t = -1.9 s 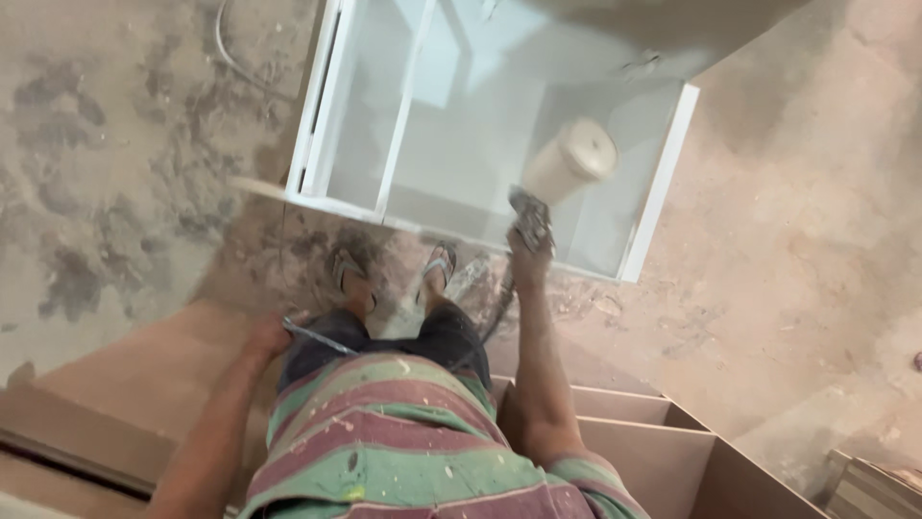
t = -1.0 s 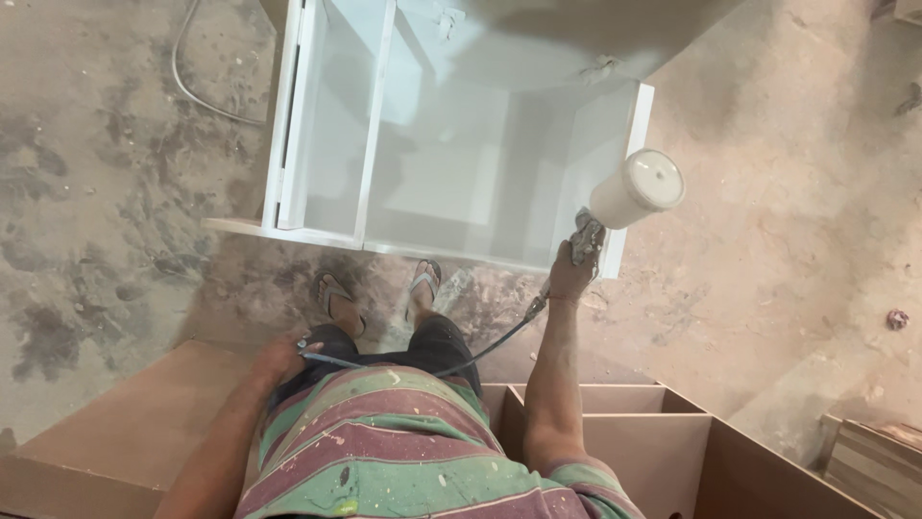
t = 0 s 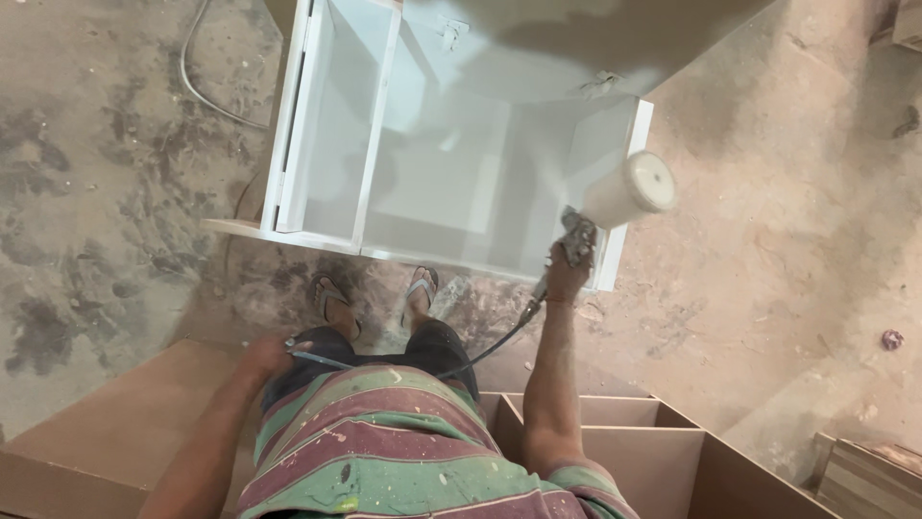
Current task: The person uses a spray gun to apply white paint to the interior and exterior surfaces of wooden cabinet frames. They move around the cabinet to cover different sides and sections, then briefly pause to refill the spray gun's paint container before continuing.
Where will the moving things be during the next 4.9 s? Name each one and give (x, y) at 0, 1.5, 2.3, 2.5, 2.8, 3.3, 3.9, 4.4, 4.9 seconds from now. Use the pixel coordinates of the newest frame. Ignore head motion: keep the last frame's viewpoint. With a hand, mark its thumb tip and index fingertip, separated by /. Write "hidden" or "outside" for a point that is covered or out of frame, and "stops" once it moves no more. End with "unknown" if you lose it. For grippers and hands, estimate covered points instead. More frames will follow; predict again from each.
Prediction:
spray gun with white paint cup: (602, 211) (552, 184) (431, 151) (459, 154) (434, 159) (388, 206) (391, 160) (345, 84) (261, 38)
long blue-grey air hose: (317, 359) (288, 331) (185, 320) (178, 303) (159, 272) (48, 224) (56, 138) (67, 51) outside
left hand: (321, 338)/(304, 325) (288, 303)/(274, 303) (164, 282)/(150, 285) (151, 259)/(138, 265) (121, 232)/(106, 237) (19, 177)/(8, 171) (21, 98)/(23, 101) outside outside
right hand: (558, 240)/(594, 217) (500, 237)/(521, 212) (389, 202)/(419, 169) (403, 203)/(427, 175) (386, 203)/(414, 178) (313, 216)/(339, 207) (326, 185)/(364, 179) (262, 96)/(283, 74) (185, 21)/(229, 21)

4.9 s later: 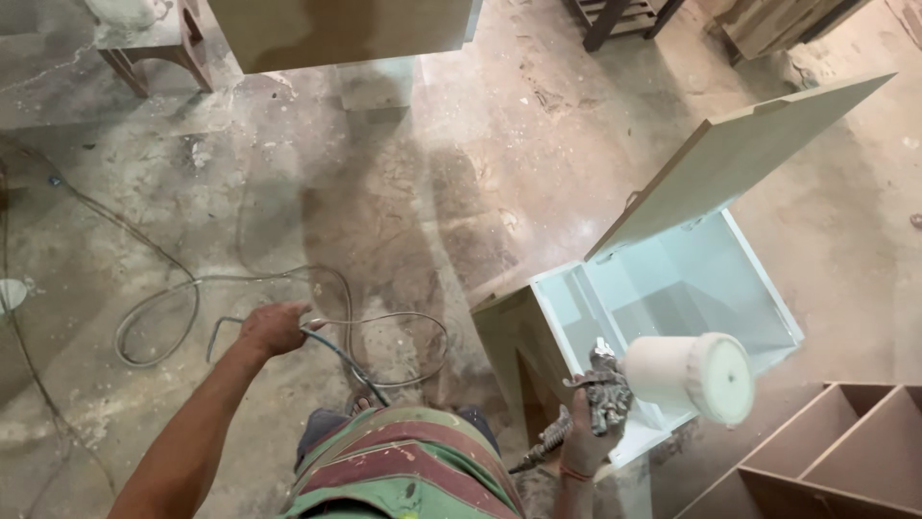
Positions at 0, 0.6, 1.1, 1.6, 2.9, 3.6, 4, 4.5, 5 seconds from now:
spray gun with white paint cup: (651, 376) (693, 364) (623, 321) hidden (512, 397) (558, 401) (566, 381) (615, 344) (591, 357)
long blue-grey air hose: (340, 355) (392, 258) (391, 216) (428, 201) (511, 168) (541, 172) (549, 168) (556, 153) (548, 163)
left hand: (320, 323)/(306, 313) (387, 227)/(376, 219) (389, 196)/(378, 194) (429, 173)/(427, 172) (535, 169)/(530, 166) (558, 174)/(553, 171) (565, 170)/(560, 168) (566, 161)/(563, 160) (560, 165)/(555, 164)
right hand: (581, 391)/(603, 375) (620, 350)/(661, 346) (620, 302)/(655, 308) unknown

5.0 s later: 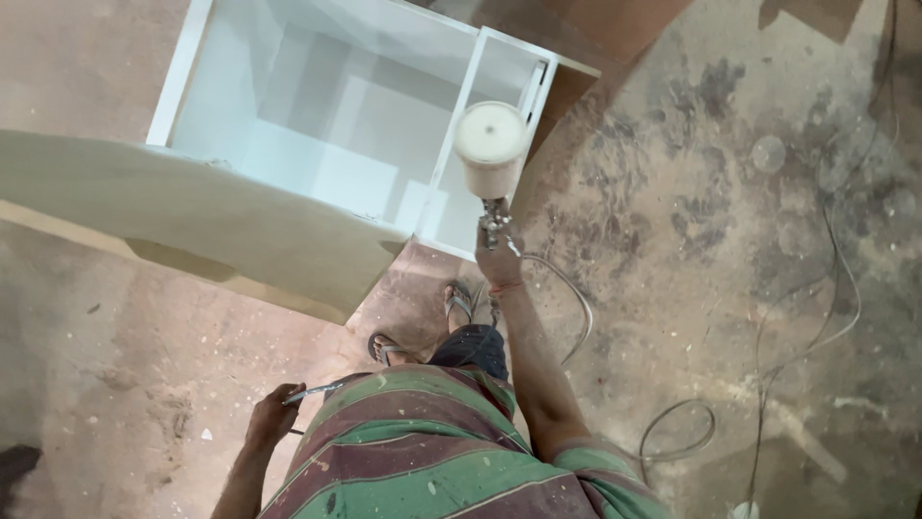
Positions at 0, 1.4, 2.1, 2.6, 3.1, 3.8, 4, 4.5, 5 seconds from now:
spray gun with white paint cup: (493, 176) (528, 219) (439, 401) (536, 445) outside outside outside outside outside
long blue-grey air hose: (317, 391) outside outside outside outside outside outside outside outside
left hand: (309, 380)/(303, 383) (498, 389)/(420, 342) (489, 418)/(396, 384) (569, 421)/(492, 399) (586, 479)/(512, 456) (596, 487)/(515, 462) stops
right hand: (483, 220)/(494, 206) (511, 294)/(511, 275) (567, 408)/(543, 406) (557, 472)/(503, 463) outside outside outside outside outside

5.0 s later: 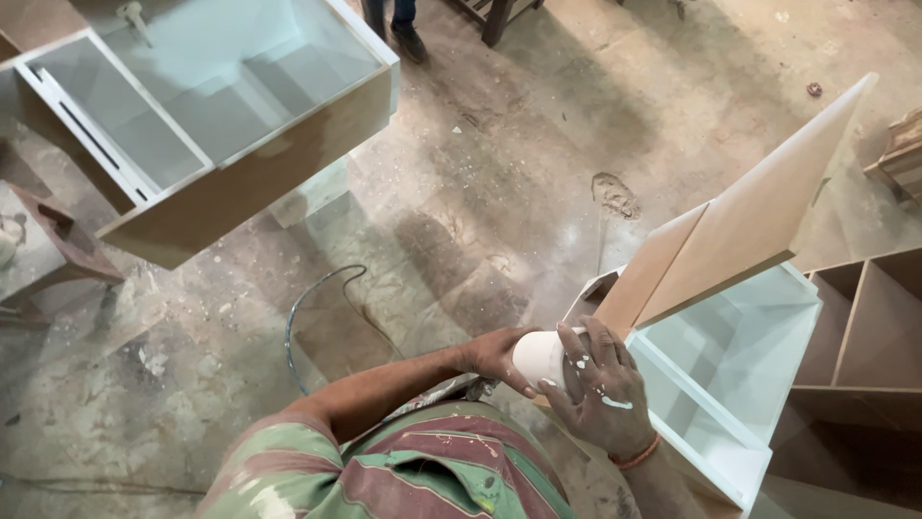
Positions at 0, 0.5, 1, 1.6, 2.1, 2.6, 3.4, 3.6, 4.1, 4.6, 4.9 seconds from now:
spray gun with white paint cup: (534, 359) (539, 360) (545, 358) (552, 365) (556, 367) stops
long blue-grey air hose: (290, 320) (295, 314) (310, 309) (326, 297) (329, 298) (324, 303) (328, 292) stops
left hand: (529, 397)/(551, 349) (532, 397)/(556, 346) (533, 397)/(562, 344) (535, 403)/(563, 351) (541, 404)/(575, 347) (544, 409)/(582, 350) (542, 408)/(580, 357) (542, 408)/(583, 353) (542, 409)/(582, 353) (540, 412)/(572, 361) (539, 412)/(575, 361)
right hand: (542, 384)/(566, 323) (555, 375)/(584, 323) (557, 389)/(594, 327) (568, 404)/(581, 339) (564, 395)/(600, 338) (568, 396)/(605, 344) (570, 394)/(609, 345) (571, 393)/(610, 346) (573, 392)/(609, 346) (570, 396)/(608, 349) (570, 405)/(609, 352)

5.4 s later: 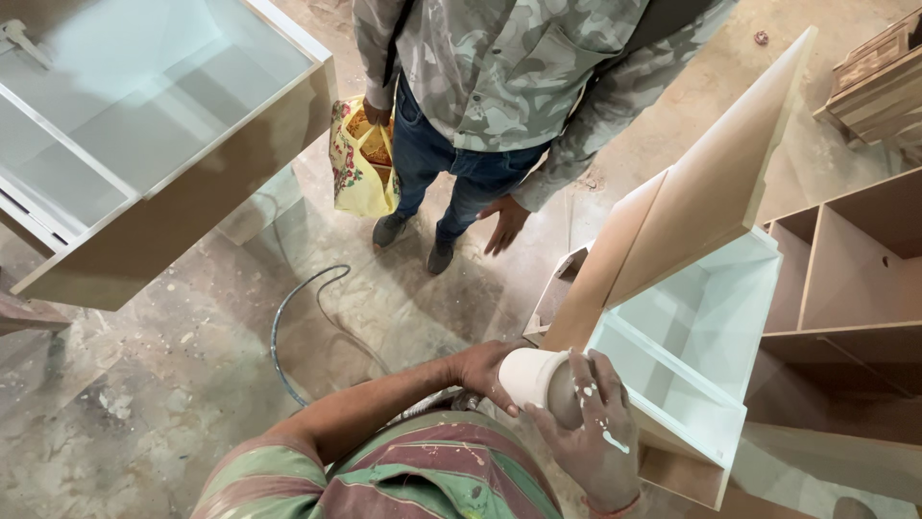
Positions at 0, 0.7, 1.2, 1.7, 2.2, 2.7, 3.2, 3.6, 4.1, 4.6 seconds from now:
spray gun with white paint cup: (524, 376) (525, 381) (525, 380) (526, 383) (530, 385) (481, 406) (510, 472) (498, 506) outside outside
long blue-grey air hose: (275, 320) (292, 311) (287, 314) (287, 313) (317, 304) (455, 466) outside outside outside (439, 432)
left hand: (509, 418)/(540, 359) (510, 419)/(541, 365) (511, 418)/(544, 362) (511, 418)/(542, 363) (511, 422)/(546, 371) (458, 428)/(480, 420) (464, 483)/(496, 490) outside outside outside
right hand: (531, 405)/(577, 352) (529, 411)/(565, 354) (532, 427)/(561, 362) (531, 418)/(565, 361) (529, 414)/(568, 371) outside unknown

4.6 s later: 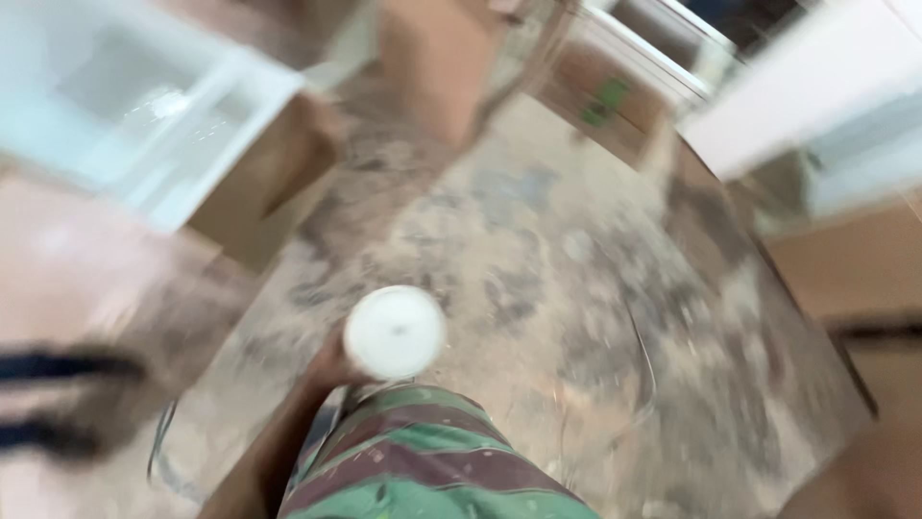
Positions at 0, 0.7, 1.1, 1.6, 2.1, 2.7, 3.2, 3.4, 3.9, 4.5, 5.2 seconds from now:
spray gun with white paint cup: (392, 337) (390, 315) (386, 297) (261, 258) (227, 238) (276, 212) (279, 202) (282, 198) (287, 195) (305, 205) (303, 208)
long blue-grey air hose: (158, 447) (156, 483) (120, 515) outside outside (142, 502) (150, 478) (144, 469) (130, 415) (129, 379) (136, 361)
left hand: (379, 380)/(381, 315) (394, 352)/(377, 280) (388, 342)/(371, 268) (302, 291)/(285, 230) (279, 261)/(234, 216) (311, 240)/(283, 190) (318, 230)/(290, 179) (320, 228)/(292, 174) (327, 231)/(309, 178) (340, 241)/(329, 189) (335, 246)/(322, 187)
right hand: (777, 304)/(845, 294) (501, 345)/(511, 267) (436, 316)/(431, 223) (285, 282)/(212, 203) (236, 226)/(193, 221) (319, 223)/(230, 199) (312, 216)/(233, 186) (321, 212)/(238, 181) (318, 206)/(240, 172) (318, 211)/(261, 174) (314, 216)/(261, 168)

